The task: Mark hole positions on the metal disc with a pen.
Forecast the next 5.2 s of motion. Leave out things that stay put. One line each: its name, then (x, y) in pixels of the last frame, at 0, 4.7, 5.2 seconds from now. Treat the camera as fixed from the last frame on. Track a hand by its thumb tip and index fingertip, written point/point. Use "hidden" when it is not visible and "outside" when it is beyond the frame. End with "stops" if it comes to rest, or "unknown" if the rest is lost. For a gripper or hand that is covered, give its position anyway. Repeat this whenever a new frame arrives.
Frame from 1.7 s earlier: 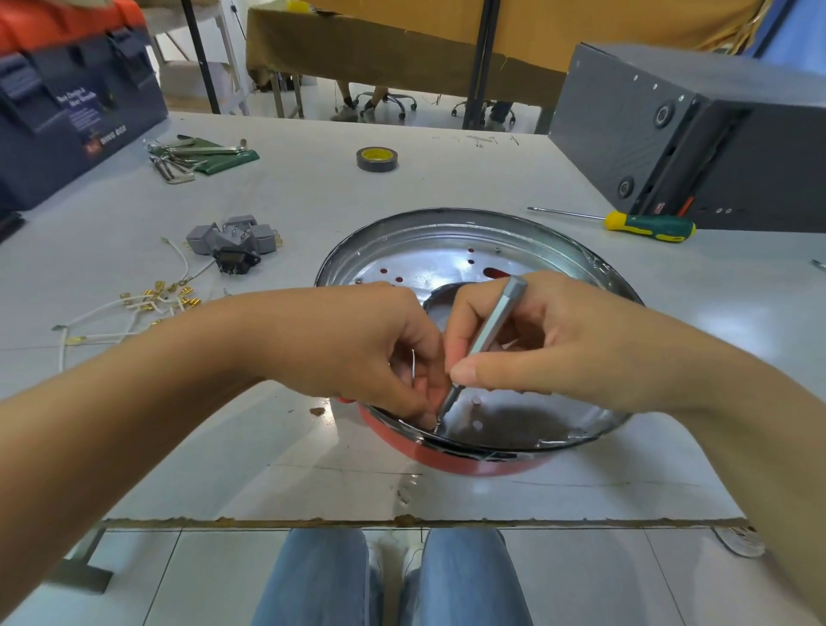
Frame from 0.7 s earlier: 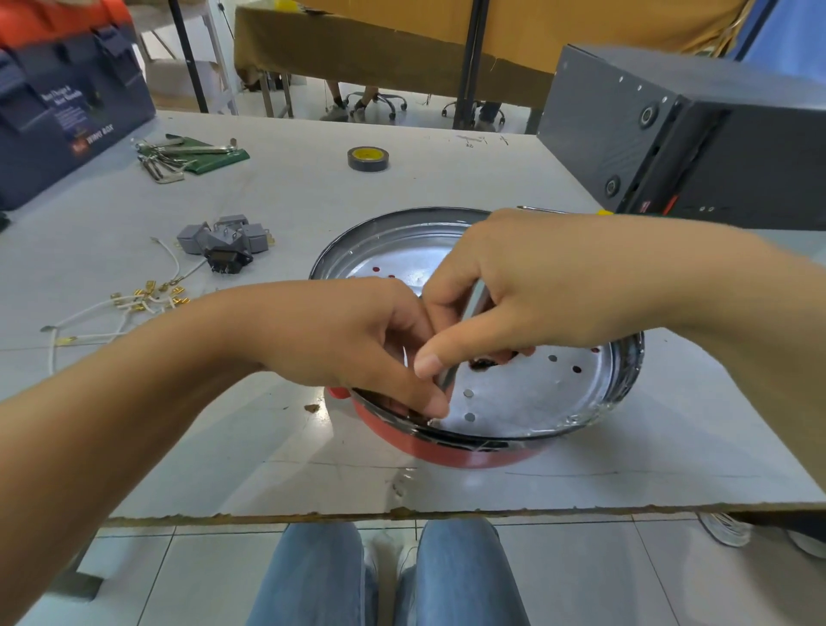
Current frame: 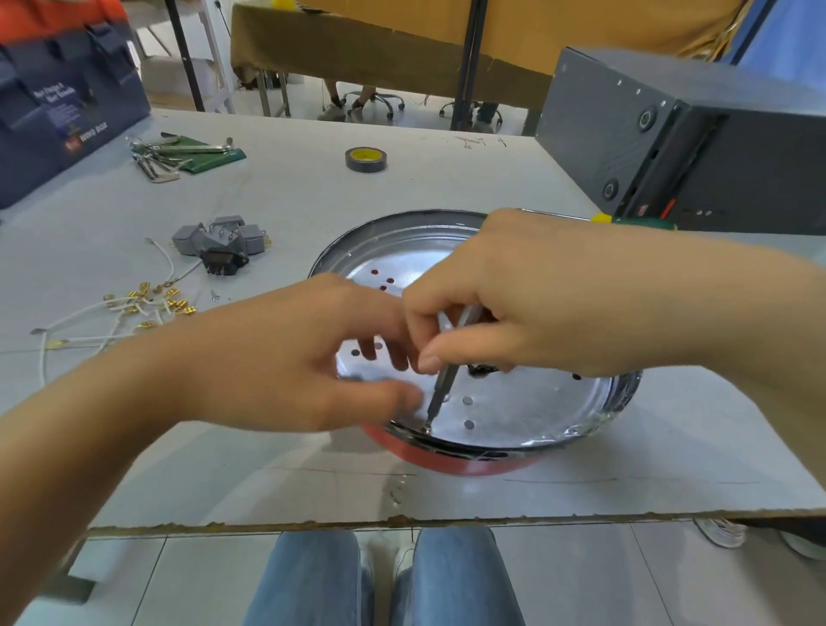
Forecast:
silver pen-shaped tool: (449, 368) hidden (458, 382)
left hand: (424, 400)/(439, 394) (429, 442)/(430, 421) (426, 442)/(427, 418)

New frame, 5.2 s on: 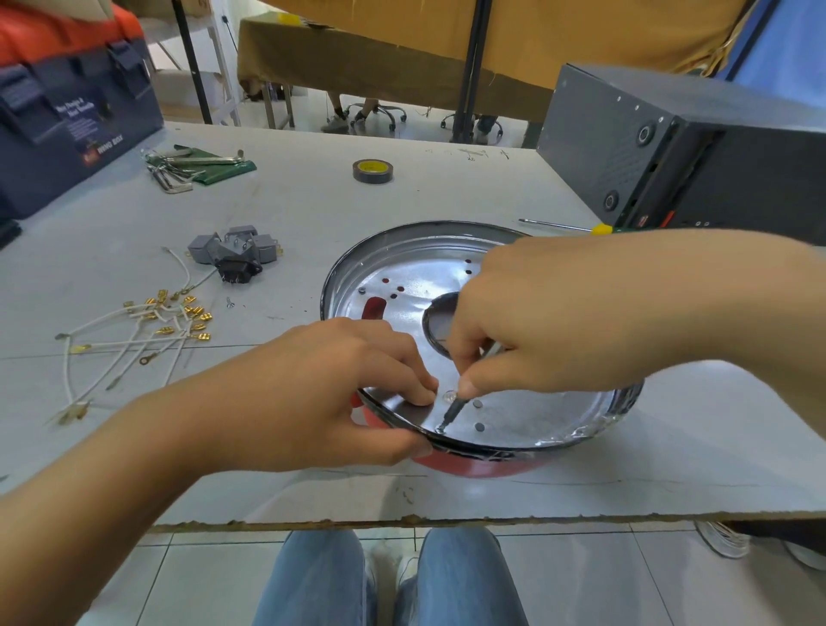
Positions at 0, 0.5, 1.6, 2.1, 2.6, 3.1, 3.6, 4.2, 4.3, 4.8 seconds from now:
silver pen-shaped tool: (470, 385) (503, 289) (475, 323) (449, 310) (441, 307) (416, 299) (448, 312) (432, 313) (426, 316) (421, 315)
red round base with metal disc: (481, 346) (483, 345) (478, 343) (475, 343) (472, 333) (460, 342) stops
left hand: (441, 441)/(440, 419) (462, 441)/(437, 416) (443, 432)/(430, 408) (273, 280)/(292, 276) (228, 287)/(240, 280) (240, 279)/(259, 274) (368, 297)/(371, 307) (377, 306)/(380, 319) (377, 305)/(380, 318) (415, 352)/(424, 332)
right hand: (452, 370)/(456, 362) (479, 324)/(483, 336) (462, 364)/(473, 370) (444, 353)/(465, 363) (429, 341)/(446, 351) (414, 332)/(424, 348) (426, 351)/(437, 357) (415, 356)/(425, 357) (411, 363)/(423, 361) (390, 348)/(417, 358)

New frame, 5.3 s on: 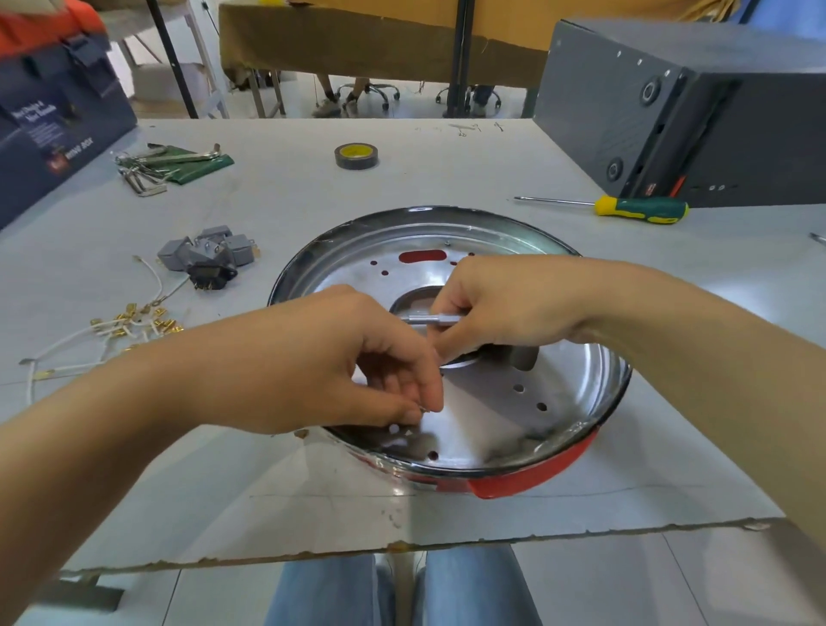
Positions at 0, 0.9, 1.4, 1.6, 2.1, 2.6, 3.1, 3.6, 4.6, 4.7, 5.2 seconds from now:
silver pen-shaped tool: (436, 319) (446, 321) (446, 321) (445, 321) (443, 319) (437, 301) (504, 263) (521, 264) (468, 355) (472, 360) (465, 368)
left hand: (429, 420)/(451, 413) (446, 441)/(466, 450) (452, 453)/(469, 457) (455, 452)/(466, 448) (449, 452)/(456, 456) (456, 452)/(459, 453) (459, 458)/(453, 447) (454, 454)/(450, 444) (454, 456)/(446, 450) (457, 456)/(445, 449) (449, 441)/(442, 451)
right hand: (414, 356)/(464, 366) (422, 355)/(456, 365) (418, 356)/(459, 366) (422, 355)/(453, 368) (425, 354)/(449, 367) (419, 319)/(413, 324) (549, 313)/(432, 247) (484, 254)/(471, 321) (452, 389)/(458, 394) (451, 394)/(461, 396) (412, 384)/(479, 387)

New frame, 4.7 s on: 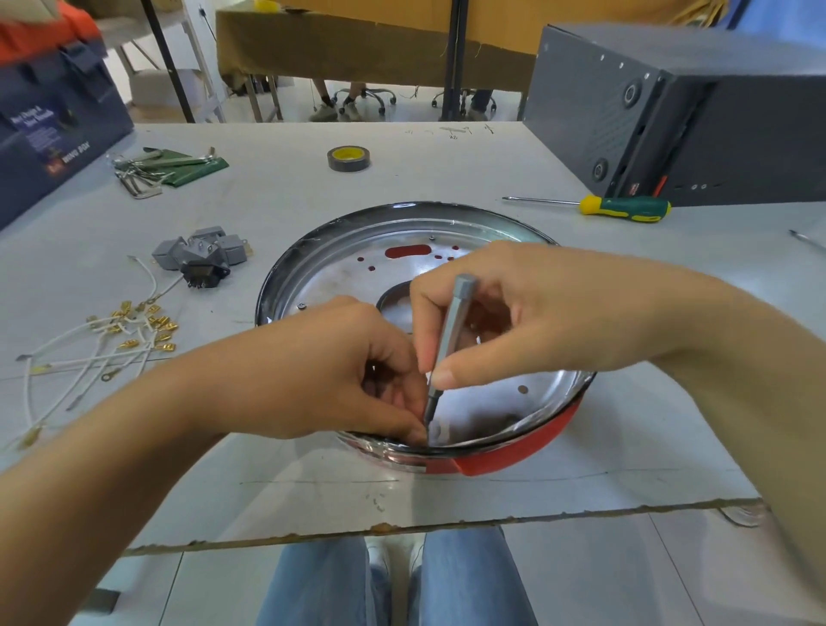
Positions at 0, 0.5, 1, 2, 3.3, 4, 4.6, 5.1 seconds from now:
silver pen-shaped tool: (447, 346) (439, 353) (434, 340) (437, 348) (434, 345) (430, 355) (425, 343) (426, 347)
left hand: (435, 439)/(423, 432) (428, 425)/(418, 431) (437, 413)/(438, 403) (443, 406)/(443, 400) (440, 398)/(442, 393) (447, 402)/(443, 399) (444, 408)/(443, 400) (447, 410)/(446, 400)
right hand: (427, 379)/(436, 379) (389, 368)/(452, 370) (396, 375)/(428, 361) (400, 395)/(415, 381) (400, 397)/(419, 384) (403, 390)/(401, 383) (391, 389)/(373, 364) (396, 388)/(392, 378)

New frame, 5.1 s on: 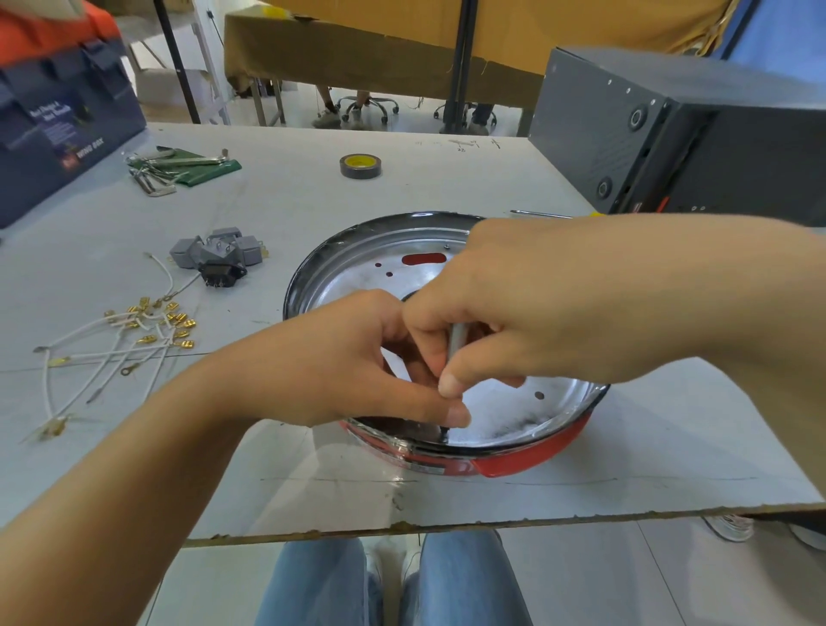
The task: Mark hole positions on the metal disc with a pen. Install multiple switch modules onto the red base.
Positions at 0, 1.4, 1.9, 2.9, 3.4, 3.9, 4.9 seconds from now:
silver pen-shaped tool: (456, 351) (464, 346) (467, 347) (468, 353) (481, 254) (223, 289) hidden
red round base with metal disc: (447, 342) (447, 342) (447, 342) (447, 342) (447, 342) (447, 342) (443, 277)
left hand: (478, 411)/(474, 402) (472, 413)/(466, 407) (475, 411)/(465, 403) (453, 399)/(458, 401) (429, 274)/(439, 263) (241, 237)/(228, 218) (302, 281)/(314, 266)
right hand: (426, 389)/(420, 380) (420, 394)/(454, 379) (425, 384)/(456, 373) (421, 368)/(456, 366) (476, 252)/(464, 253) (383, 366)/(386, 342) (466, 269)/(487, 300)

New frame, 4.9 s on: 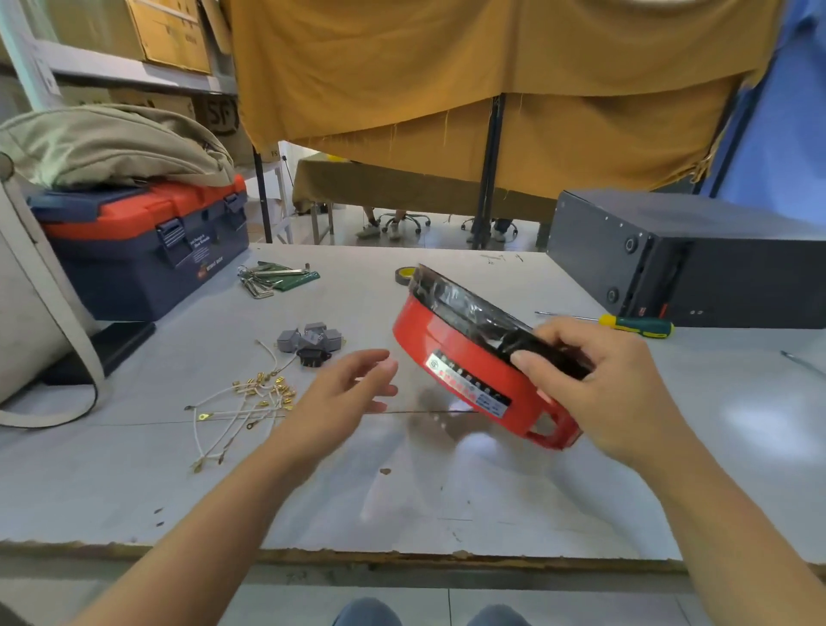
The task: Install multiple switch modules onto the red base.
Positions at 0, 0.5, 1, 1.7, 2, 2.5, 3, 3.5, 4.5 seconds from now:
red round base with metal disc: (490, 359) (484, 318) (471, 372) (473, 424) (467, 415) (465, 398) (467, 380) (465, 378) (463, 359)
grey switch module: hidden hidden hidden hidden hidden hidden hidden (331, 336) (392, 327)
left hand: (394, 359)/(399, 350) (403, 344)/(407, 330) (399, 338)/(397, 325) (392, 351)/(414, 347) (386, 331)/(406, 331) (391, 352)/(402, 334) (296, 347)/(303, 331) (334, 333)/(336, 319) (408, 344)/(414, 299)
right hand: (509, 352)/(524, 370) (599, 293)/(586, 286) (566, 345)/(555, 355) (547, 360)/(529, 340) (542, 353)/(525, 337) (541, 347)/(528, 329) (532, 333)/(527, 318) (531, 326)/(520, 319) (440, 380)/(436, 376)

